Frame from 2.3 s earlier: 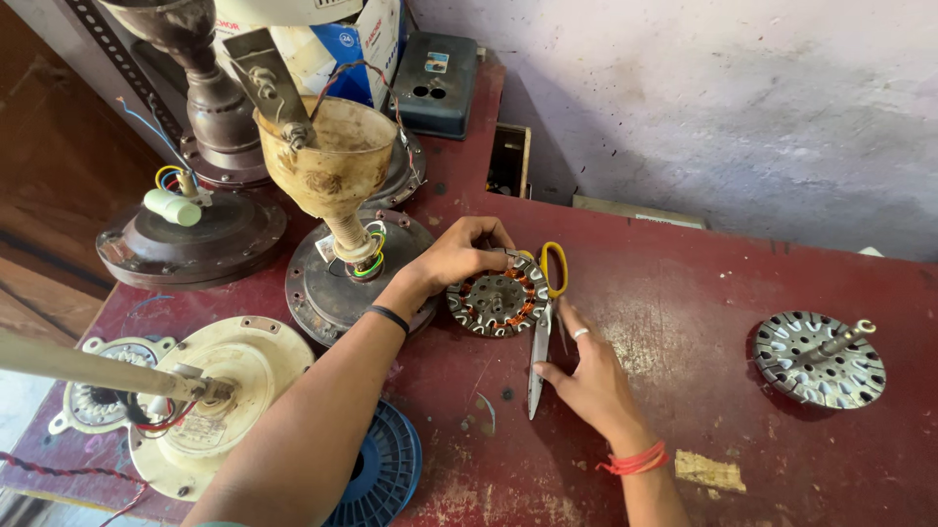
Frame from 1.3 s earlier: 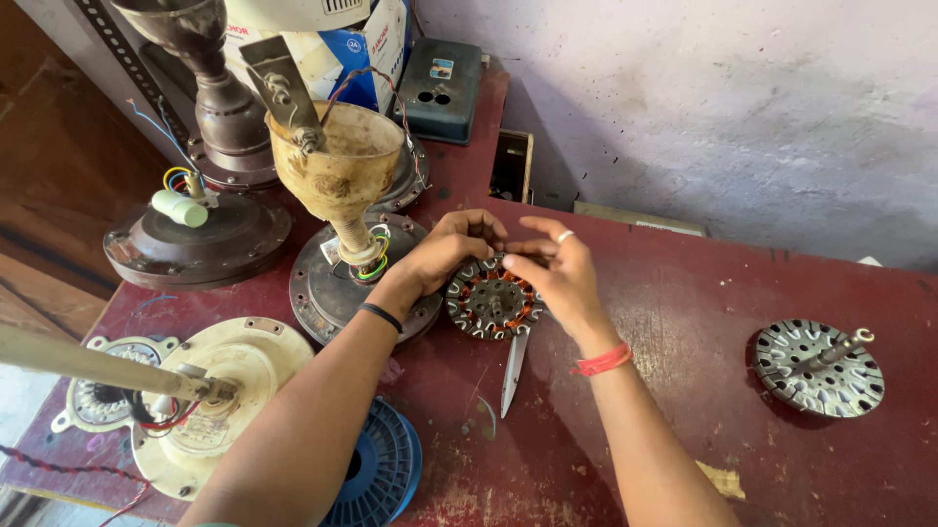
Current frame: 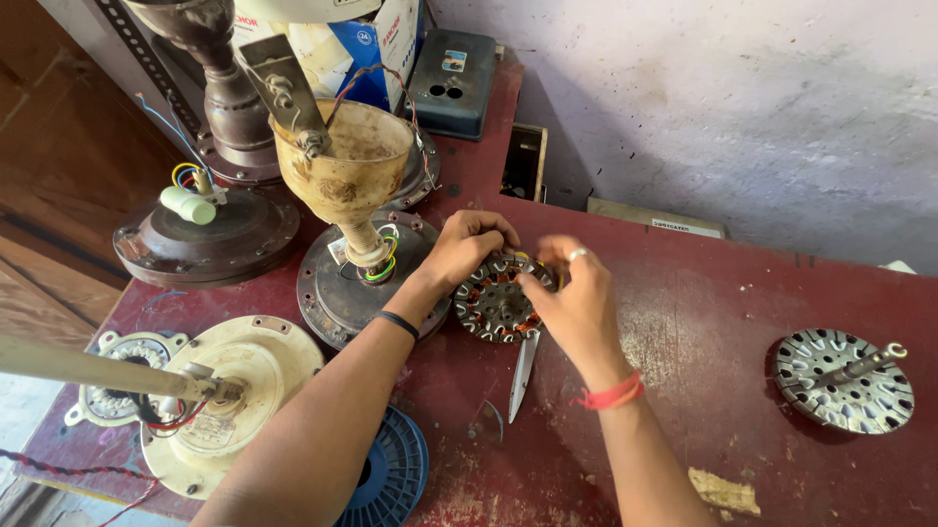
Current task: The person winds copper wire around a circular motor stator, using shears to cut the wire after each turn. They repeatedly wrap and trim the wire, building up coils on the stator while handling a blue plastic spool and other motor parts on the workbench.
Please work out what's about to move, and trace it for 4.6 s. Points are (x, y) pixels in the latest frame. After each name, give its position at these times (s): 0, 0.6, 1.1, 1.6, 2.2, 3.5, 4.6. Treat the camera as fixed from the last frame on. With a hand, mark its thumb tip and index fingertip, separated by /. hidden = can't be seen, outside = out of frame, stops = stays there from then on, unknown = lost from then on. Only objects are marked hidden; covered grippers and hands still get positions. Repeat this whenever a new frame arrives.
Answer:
thin copper wire strand: hidden (508, 241) (500, 253) (491, 267) (517, 370) hidden (489, 337)
left hand: (497, 239)/(514, 244) (497, 231)/(513, 234) (486, 240)/(511, 234) (489, 237)/(508, 237) (507, 252)/(517, 246) (510, 272)/(518, 254) (509, 270)/(520, 253)
right hand: (525, 273)/(541, 249) (518, 230)/(517, 239) (499, 242)/(495, 254) (491, 278)/(483, 277) (519, 361)/(509, 359) (518, 392)/(520, 395) (499, 293)/(512, 289)

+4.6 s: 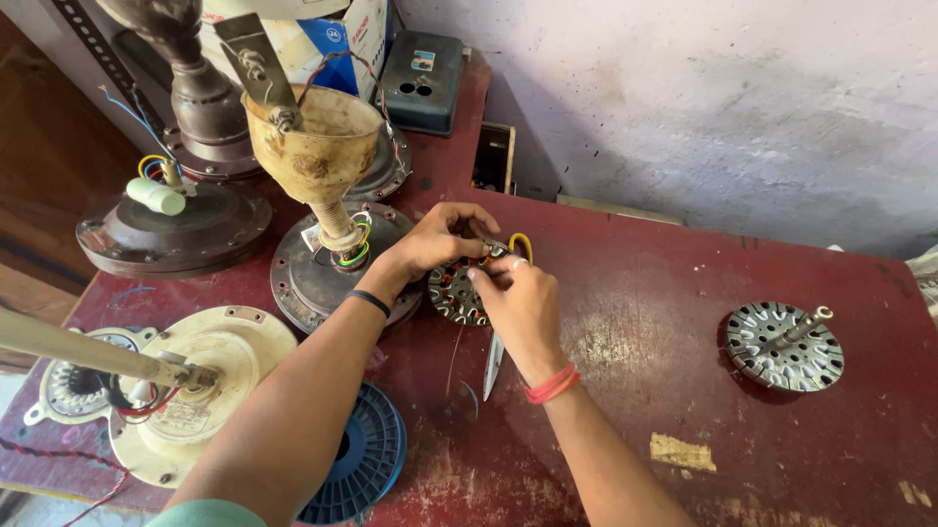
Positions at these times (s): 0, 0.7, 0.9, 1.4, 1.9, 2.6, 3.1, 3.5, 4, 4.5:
thin copper wire strand: (466, 315) (465, 315) (465, 315) (496, 245) (464, 311) (494, 362) (491, 297) (487, 385) (472, 450) (472, 438)
left hand: (484, 251)/(494, 235) (486, 232)/(493, 228) (482, 216)/(490, 225) (480, 218)/(492, 225) (460, 198)/(483, 216) (483, 243)/(496, 227) (485, 254)/(497, 231) (486, 254)/(495, 230) (475, 232)/(495, 221) (480, 250)/(496, 227)
right hand: (475, 271)/(487, 268) (502, 341)/(504, 356) (482, 273)/(497, 281) (504, 235)/(502, 242) (466, 215)/(465, 226) (496, 361)/(493, 372) (494, 292)/(495, 292) (498, 394)/(491, 391) (474, 465)/(479, 454) (475, 450)/(477, 446)

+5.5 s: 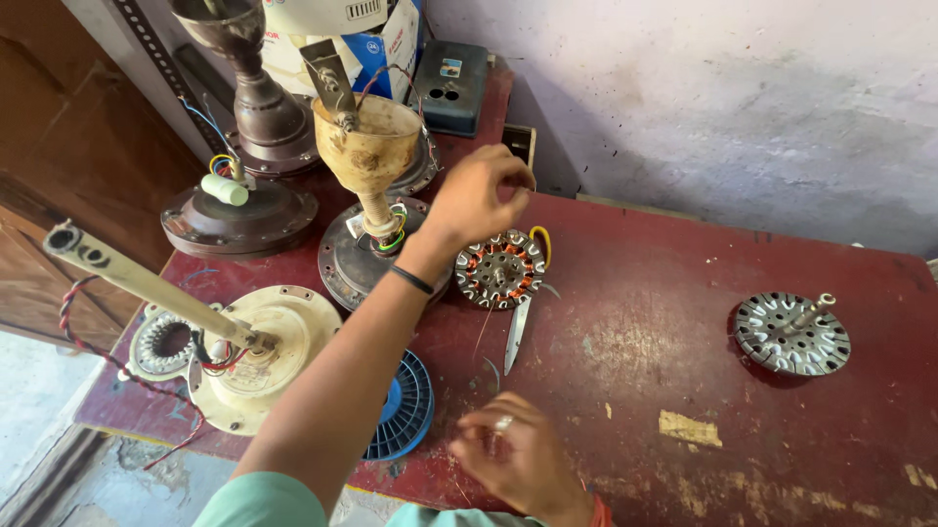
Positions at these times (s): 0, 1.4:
thin copper wire strand: (457, 439) (412, 336)
left hand: (522, 193)/(526, 185) (430, 339)/(439, 314)
right hand: (460, 446)/(470, 431) (415, 349)/(412, 346)

